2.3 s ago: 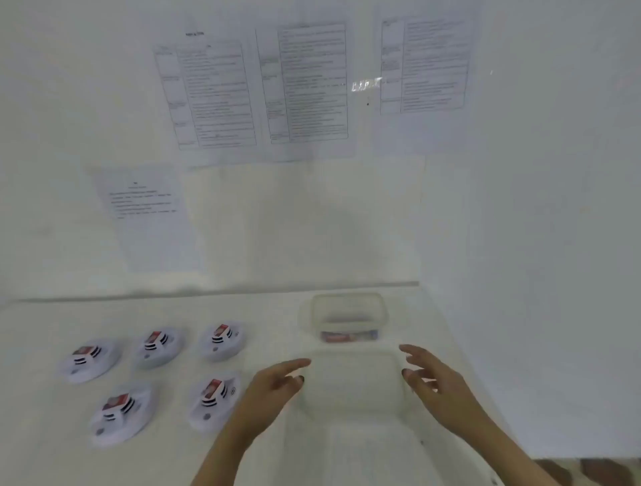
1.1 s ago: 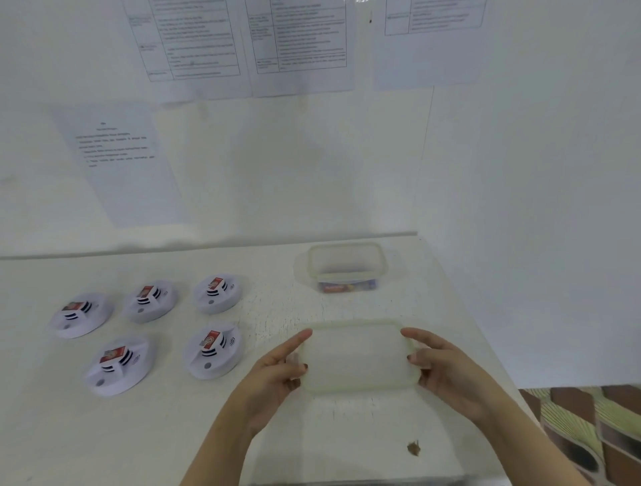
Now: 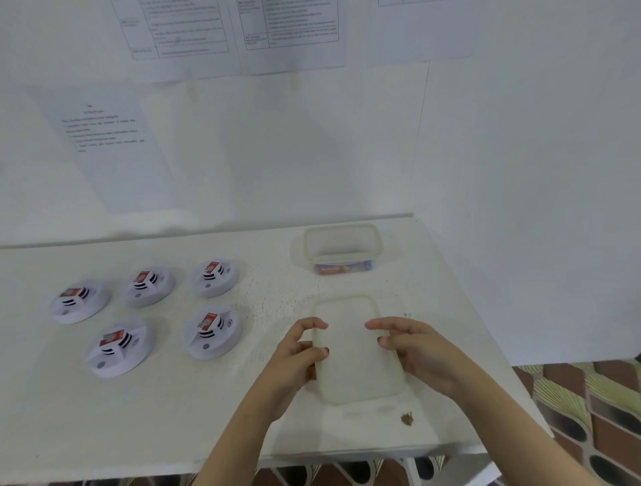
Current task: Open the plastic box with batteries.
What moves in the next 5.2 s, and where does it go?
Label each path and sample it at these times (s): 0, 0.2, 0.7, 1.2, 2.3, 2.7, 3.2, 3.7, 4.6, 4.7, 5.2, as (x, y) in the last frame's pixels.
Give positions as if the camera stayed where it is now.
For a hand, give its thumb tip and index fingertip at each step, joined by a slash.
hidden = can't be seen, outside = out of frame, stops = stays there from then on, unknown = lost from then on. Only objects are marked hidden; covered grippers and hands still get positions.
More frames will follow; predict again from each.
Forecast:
clear lid with green seal: (357, 347) (357, 347) (358, 345) (366, 340) (370, 312) (345, 225) (340, 204) (337, 223) stops
clear plastic box of batteries: (343, 256) (343, 256) (343, 256) (343, 256) (343, 256) (343, 256) (343, 256) (343, 256) (349, 278) stops
clear lid with green seal: (343, 241) (343, 241) (343, 241) (343, 241) (343, 241) (343, 241) (343, 241) (343, 241) (346, 263) stops
left hand: (324, 352)/(330, 331) (329, 353)/(325, 335) (330, 353)/(325, 317) (330, 331)/(326, 320) (305, 330)/(315, 314) (288, 218)/(283, 215) (302, 213)/(299, 204) (308, 221)/(303, 213) (308, 271)/(308, 258) (307, 268)/(315, 250) (342, 270)/(336, 252)
right hand: (378, 344)/(364, 330) (377, 344)/(365, 328) (373, 341)/(363, 318) (396, 318)/(391, 290) (426, 317)/(415, 295) (400, 213)/(410, 214) (374, 196)/(373, 193) (371, 222)/(373, 214) (373, 258)/(367, 247) (372, 255)/(366, 242) (375, 249)/(371, 225)

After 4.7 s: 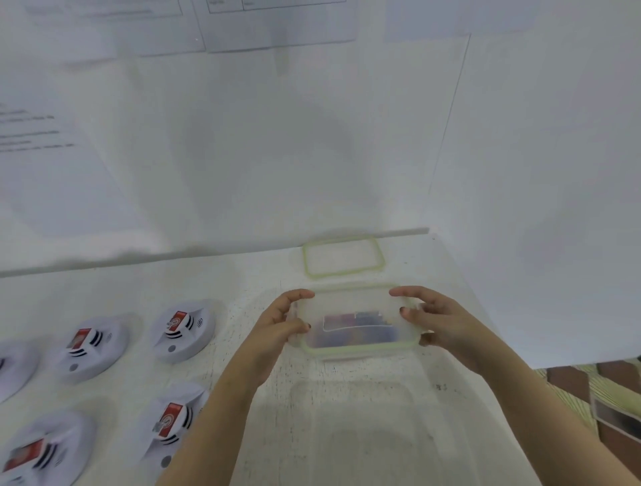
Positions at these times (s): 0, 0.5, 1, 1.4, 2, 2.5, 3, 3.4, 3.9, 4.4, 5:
clear lid with green seal: (360, 318) (361, 315) (372, 320) (368, 318) (367, 314) (367, 307) (363, 275) (346, 231) (345, 255) stops
left hand: (307, 331)/(318, 302) (357, 335)/(347, 308) (343, 327)/(343, 313) (343, 327)/(335, 313) (330, 297)/(341, 287) (296, 328)/(320, 303) (307, 272)/(309, 261) (295, 227)/(299, 228) (296, 272)/(291, 258) (325, 321)/(317, 293) (321, 434)/(319, 412)
right hand: (396, 311)/(386, 291) (398, 299)/(391, 266) (392, 316)/(378, 293) (386, 312)/(383, 299) (383, 289)/(372, 269) (437, 312)/(412, 296) (432, 281)/(420, 271) (393, 220)/(396, 235) (400, 258)/(399, 249) (420, 304)/(415, 287) (460, 428)/(459, 419)

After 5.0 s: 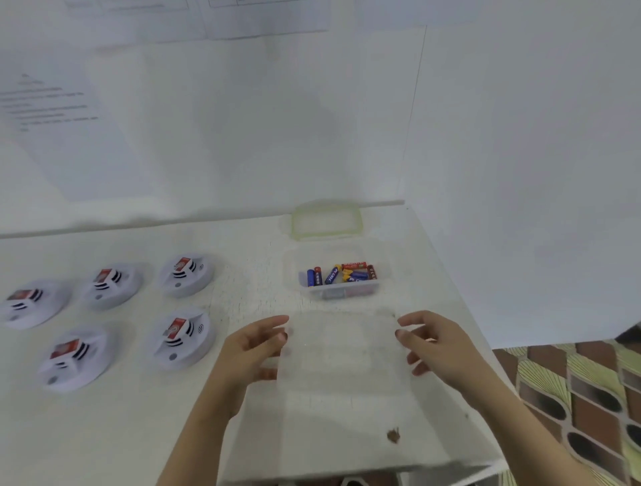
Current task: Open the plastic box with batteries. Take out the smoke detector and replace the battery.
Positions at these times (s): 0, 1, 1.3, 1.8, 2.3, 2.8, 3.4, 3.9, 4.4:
white round smoke detector: (182, 337) (187, 335) (187, 333) (195, 317) (208, 323) (202, 330) (202, 334) (200, 333) (186, 327)
white detector mounting plate: hidden hidden hidden (196, 312) (203, 319) (196, 326) (197, 329) (194, 329) (253, 300)
left hand: (290, 333)/(289, 318) (202, 348)/(178, 315) (194, 356)/(190, 300) (167, 324)/(189, 296) (183, 359)/(199, 297) (192, 375)/(193, 299) (193, 370)/(190, 300) (191, 368)/(189, 301) (176, 365)/(171, 305)
right hand: (397, 330)/(397, 325) (225, 390)/(212, 359) (214, 391)/(213, 369) (172, 365)/(205, 302) (178, 353)/(208, 293) (179, 351)/(195, 300) (185, 351)/(181, 307) (192, 351)/(180, 304) (232, 311)/(263, 290)

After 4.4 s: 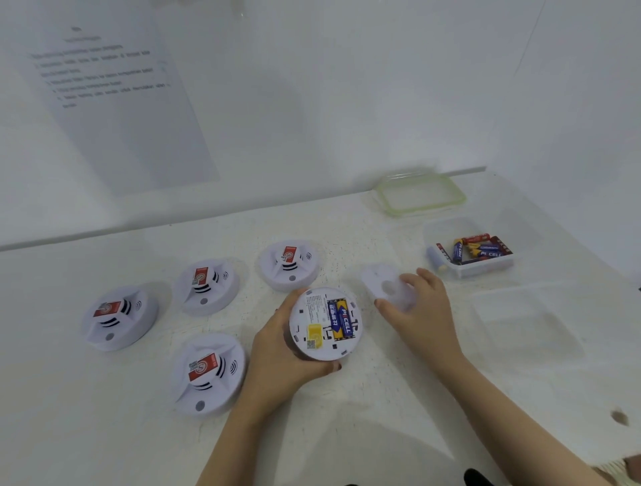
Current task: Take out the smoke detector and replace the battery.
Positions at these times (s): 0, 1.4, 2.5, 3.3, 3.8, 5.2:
white round smoke detector: (325, 324) (426, 294) (508, 256) (514, 262) (527, 281) (500, 270)
white detector mounting plate: (388, 286) hidden (403, 293) stops
blue and yellow AA battery: (345, 319) (453, 285) (552, 240) (583, 351) stops
blue and yellow AA battery: (335, 320) (433, 291) (514, 253) (518, 256) (534, 280) (589, 317)
left hand: (339, 367)/(323, 299) (445, 341)/(405, 262) (535, 297)/(495, 230) (550, 296)/(485, 232) (548, 329)/(502, 249) (537, 310)/(474, 248)
right hand: (375, 300)/(398, 273) (443, 293)/(449, 269) (547, 249)/(548, 223) (577, 287)/(549, 278) (571, 290)/(551, 218) (607, 306)/(588, 314)

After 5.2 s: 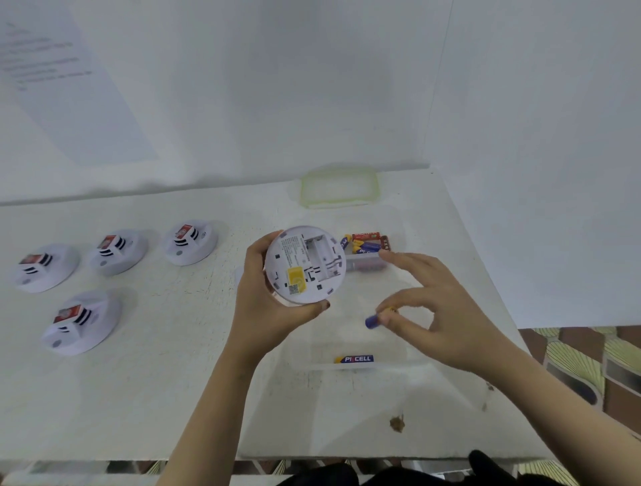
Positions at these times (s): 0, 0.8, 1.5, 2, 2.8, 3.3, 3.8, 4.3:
white round smoke detector: (304, 265) (299, 239) (312, 229) (320, 229) (309, 219) (295, 230) (298, 238) (302, 244)
blue and yellow AA battery: (374, 321) (398, 337) stops
blue and yellow AA battery: hidden hidden (342, 213) (343, 218) (330, 211) (314, 224) (317, 231) (323, 231)
blue and yellow AA battery: hidden hidden hidden hidden hidden hidden (338, 203) (314, 242)
left hand: (330, 306)/(287, 240) (318, 274)/(285, 214) (333, 261)/(300, 201) (341, 264)/(306, 192) (331, 255)/(295, 191) (317, 262)/(283, 201) (319, 269)/(283, 212) (326, 276)/(288, 215)
right hand: (380, 311)/(371, 317) (356, 237)/(355, 237) (348, 216)/(339, 196) (346, 220)/(331, 185) (353, 209)/(333, 183) (359, 237)/(350, 236) (345, 201)/(340, 189) (326, 257)/(321, 254)

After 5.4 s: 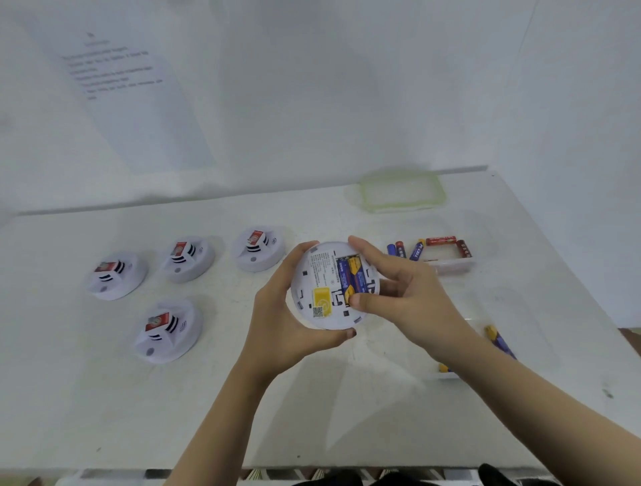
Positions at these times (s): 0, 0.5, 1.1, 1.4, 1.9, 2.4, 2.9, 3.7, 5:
white round smoke detector: (334, 285) (286, 319) (262, 325) (257, 323) (263, 322) (264, 321) (261, 322) (262, 321) (275, 305)
white detector mounting plate: (327, 281) (327, 281) (327, 292) (316, 288) (260, 320) (264, 319) (259, 319) (262, 319) hidden
blue and yellow AA battery: (358, 277) (305, 315) (281, 323) (276, 321) hidden hidden hidden hidden hidden
blue and yellow AA battery: (347, 281) (295, 317) (272, 323) (267, 321) hidden hidden hidden hidden hidden
left hand: (358, 332)/(325, 250) (295, 363)/(281, 286) (266, 369)/(259, 294) (265, 366)/(258, 288) (267, 363)/(259, 286) (269, 361)/(258, 286) (270, 361)/(259, 287) (269, 359)/(262, 289) (289, 341)/(262, 276)
right hand: (352, 301)/(349, 239) (318, 302)/(306, 278) (315, 307)/(329, 295) (310, 307)/(320, 271) (266, 339)/(253, 293) (272, 338)/(262, 273) (266, 338)/(261, 276) (252, 340)/(257, 295) (283, 308)/(293, 263)

